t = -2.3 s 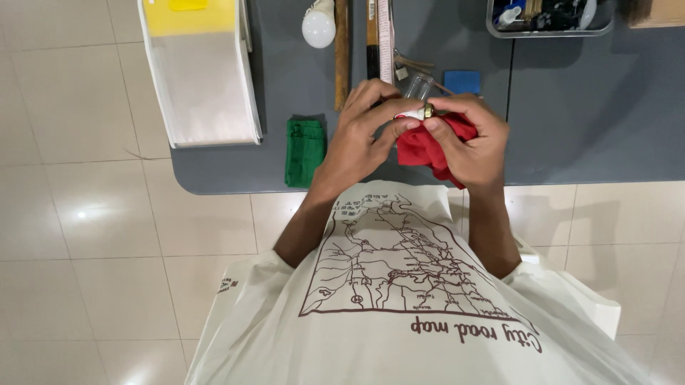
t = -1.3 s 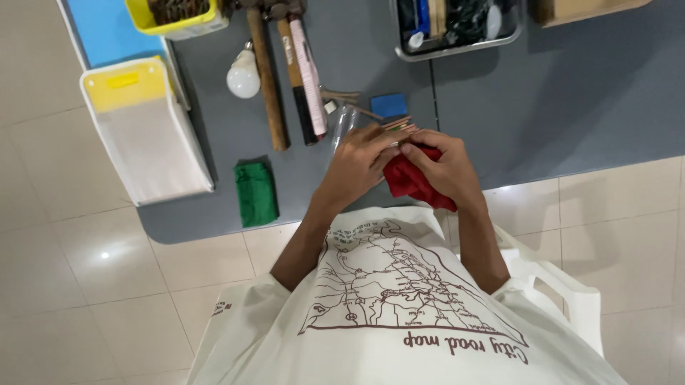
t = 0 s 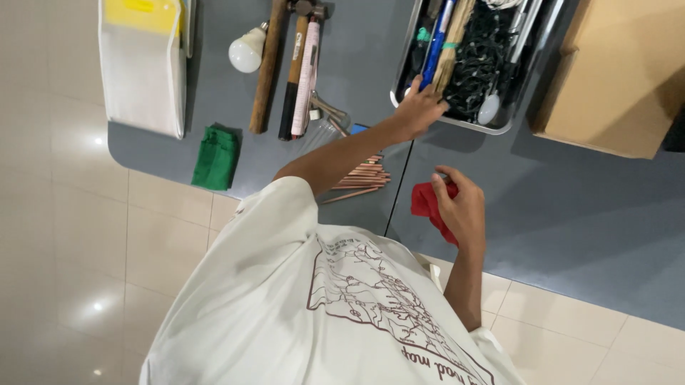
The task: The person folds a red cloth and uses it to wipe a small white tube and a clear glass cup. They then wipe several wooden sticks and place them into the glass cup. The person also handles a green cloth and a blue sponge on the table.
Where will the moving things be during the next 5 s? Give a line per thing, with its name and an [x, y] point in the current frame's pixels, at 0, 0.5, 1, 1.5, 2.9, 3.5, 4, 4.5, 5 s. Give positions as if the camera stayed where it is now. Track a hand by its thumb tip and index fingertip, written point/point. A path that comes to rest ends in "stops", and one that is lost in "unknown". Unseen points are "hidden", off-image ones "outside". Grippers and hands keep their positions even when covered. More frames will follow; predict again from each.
red cloth: [430, 205] [407, 199] [355, 195] [378, 153] [283, 130] [284, 147] [315, 162] [280, 141] [270, 146]
small metal padlock: [316, 111] [316, 111] [316, 111] [316, 111] [284, 98] [271, 115] [265, 119] [271, 129] [259, 139]
tall clear glass cup: [319, 135] [319, 135] [317, 143] [311, 162] [305, 174] stops
left hand: [428, 116]/[440, 110] [322, 153]/[321, 147] [314, 168]/[310, 146] [304, 174]/[300, 151] [290, 95]/[319, 93] [266, 87]/[299, 77] [272, 93]/[294, 90] [279, 100]/[305, 95] [271, 104]/[305, 103]
right hand: [434, 177]/[437, 168] [404, 171]/[409, 162] [346, 165]/[354, 158] [362, 124]/[369, 106] [293, 121]/[303, 115] [280, 139]/[287, 132] [316, 139]/[322, 139] [278, 127]/[283, 111] [272, 132]/[273, 110]

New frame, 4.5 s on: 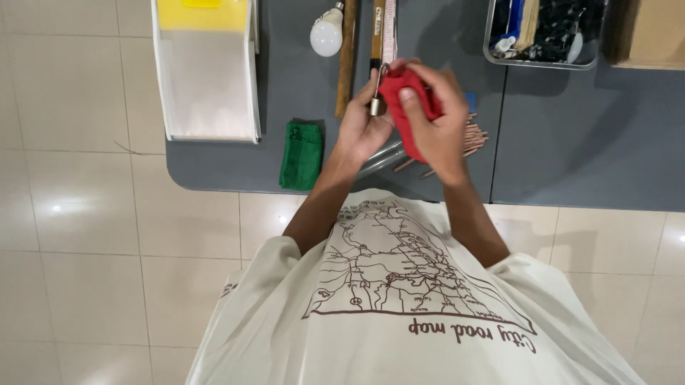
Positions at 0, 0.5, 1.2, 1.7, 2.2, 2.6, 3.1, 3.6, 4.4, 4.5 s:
red cloth: [407, 107] [391, 116] [458, 163] [548, 112] [553, 89] [528, 108] [497, 145] [495, 171] [500, 164] [498, 162]
small metal padlock: [378, 101] [370, 112] [439, 116] [510, 78] [485, 61] [485, 55] stops
few short thin brown sticks: [442, 78] [442, 78] [442, 78] [442, 78] [442, 78] [442, 78] [442, 78] [442, 78] [433, 85] [430, 86]
left hand: [371, 71]/[398, 62] [369, 76]/[406, 69] [460, 82]/[467, 94] [480, 107]/[475, 101] [450, 134]/[445, 123] [445, 137]/[439, 126] [397, 139]/[389, 126] [402, 101]/[409, 80] [432, 109]/[437, 91] [428, 110]/[434, 92]
right hand: [405, 91]/[411, 72] [391, 101]/[397, 75] [455, 125]/[451, 120] [540, 78]/[541, 70] [519, 60]/[527, 58] [519, 82]/[516, 57] [495, 114]/[493, 105] [483, 152]/[475, 139] [499, 138]/[498, 136] [502, 135]/[501, 136]

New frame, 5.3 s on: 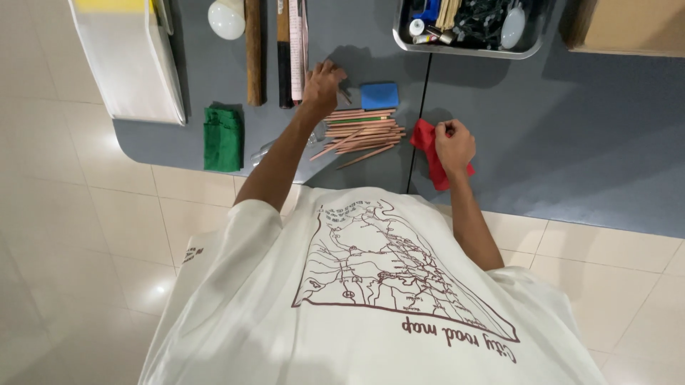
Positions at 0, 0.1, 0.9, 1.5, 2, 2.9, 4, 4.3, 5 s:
red cloth: [431, 152] [432, 151] [444, 136] [342, 125] [327, 136] [309, 168] [309, 170] [309, 173] [328, 170]
tall clear glass cup: [275, 151] [275, 151] [275, 151] [275, 151] [275, 151] [275, 151] [275, 151] [275, 151] [287, 136]
few short thin brown sticks: [342, 91] [341, 97] [331, 78] [291, 94] [251, 109] [205, 147] [197, 150] [200, 154] [219, 148]
left hand: [332, 90]/[344, 75] [329, 97]/[337, 85] [345, 88]/[347, 84] [350, 113]/[357, 107] [327, 122]/[333, 127] [285, 139]/[288, 141] [275, 148]/[282, 149] [276, 150]/[282, 152] [290, 150]/[280, 115]
right hand: [441, 123]/[444, 125] [441, 122]/[444, 124] [457, 107]/[451, 111] [338, 85]/[337, 98] [315, 98]/[317, 105] [295, 132]/[298, 129] [289, 135]/[294, 134] [285, 142]/[292, 137] [312, 133]/[319, 131]

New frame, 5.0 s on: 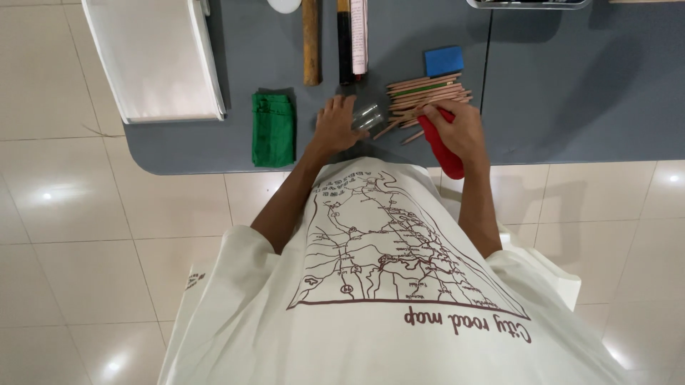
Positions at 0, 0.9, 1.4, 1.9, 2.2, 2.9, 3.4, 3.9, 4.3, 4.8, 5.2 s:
red cloth: [442, 145] [433, 138] [419, 138] [488, 120] [445, 146] [440, 139] [439, 134] [456, 118] [405, 93] [394, 90] [383, 103]
tall clear glass cup: [362, 120] [371, 111] [368, 112] [331, 92] [335, 98] [343, 99] stops
few short thin brown sticks: [412, 114] [396, 106] hidden hidden hidden hidden hidden hidden hidden hidden hidden
wooden pencil: [392, 126] [392, 126] [392, 126] [392, 126] [392, 126] [416, 120] [458, 81] [477, 121] hidden hidden hidden
left hand: [366, 134]/[354, 98] [361, 129]/[363, 96] [363, 131]/[362, 99] [350, 114]/[329, 83] [350, 114]/[330, 83] [356, 128]/[326, 76] [352, 69]/[351, 52] [412, 65]/[415, 51] [416, 69]/[418, 56] [383, 58]/[379, 49] [381, 72]/[373, 67]
right hand: [427, 107]/[427, 106] [414, 102]/[415, 98] [400, 113]/[407, 94] [502, 79]/[501, 87] [439, 107]/[449, 93] [425, 113]/[427, 106] [438, 92]/[438, 85] [493, 70]/[476, 72] [446, 66]/[411, 57] [399, 68]/[379, 63] [396, 77]/[373, 73]

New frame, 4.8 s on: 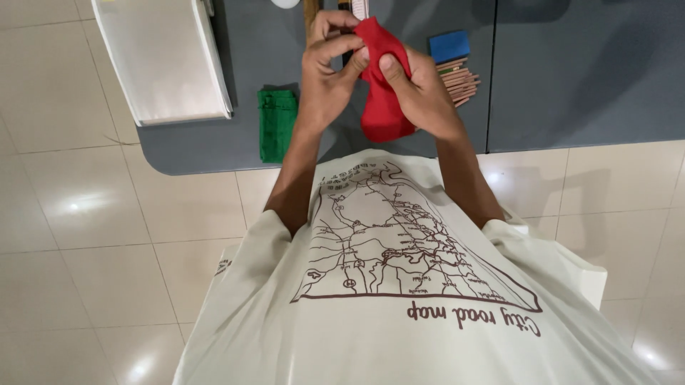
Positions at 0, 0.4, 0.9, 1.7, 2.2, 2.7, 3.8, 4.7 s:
red cloth: [383, 83] [374, 97] [401, 116] [421, 137] [386, 131] [418, 102] [511, 95] [471, 100]
wooden pencil: hidden hidden [283, 41] [317, 72] [295, 78] [285, 99] [331, 80] hidden
left hand: [372, 52]/[367, 43] [368, 66]/[360, 61] [249, 27]/[260, 19] [278, 52]/[281, 40] [278, 57]/[275, 43] [330, 90]/[329, 77] [337, 85]/[331, 76] [333, 96]/[334, 85]
right hand: [386, 61]/[369, 57] [384, 70]/[364, 67] [389, 103]/[387, 103] [411, 93]/[409, 105] [370, 100]/[364, 98] [421, 61]/[412, 63] [553, 52]/[537, 51] [493, 57]/[481, 60]

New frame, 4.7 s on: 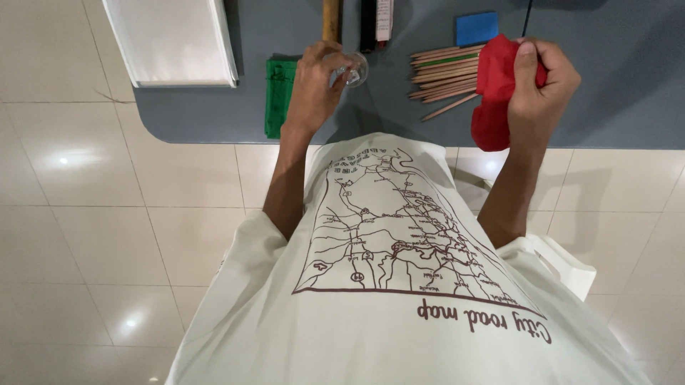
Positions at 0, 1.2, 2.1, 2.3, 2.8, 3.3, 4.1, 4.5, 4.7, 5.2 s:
red cloth: [497, 92] [473, 133] [475, 109] [474, 109] [477, 96] [486, 87] [452, 98] [415, 65] [406, 72] [398, 97]
small bunch of wooden pencils: hidden [456, 90] [456, 90] [456, 90] [440, 88] [441, 81] [423, 80] [408, 67] [400, 60] [373, 38]
left hand: [346, 76]/[348, 64] [353, 68]/[354, 58] [345, 62]/[345, 54] [365, 62]/[366, 55] [376, 67]/[378, 61] [376, 67]/[378, 60] [424, 37]/[433, 22] [416, 26]/[421, 5] [389, 14]/[392, 4] outside
right hand: [528, 46]/[513, 48] [455, 108]/[455, 79] [441, 88]/[444, 82] [441, 90]/[444, 83] [439, 84]/[439, 77] [446, 73]/[443, 66] [443, 60]/[439, 47] [431, 36]/[417, 17] [398, 46]/[390, 41] [395, 75]/[375, 73]

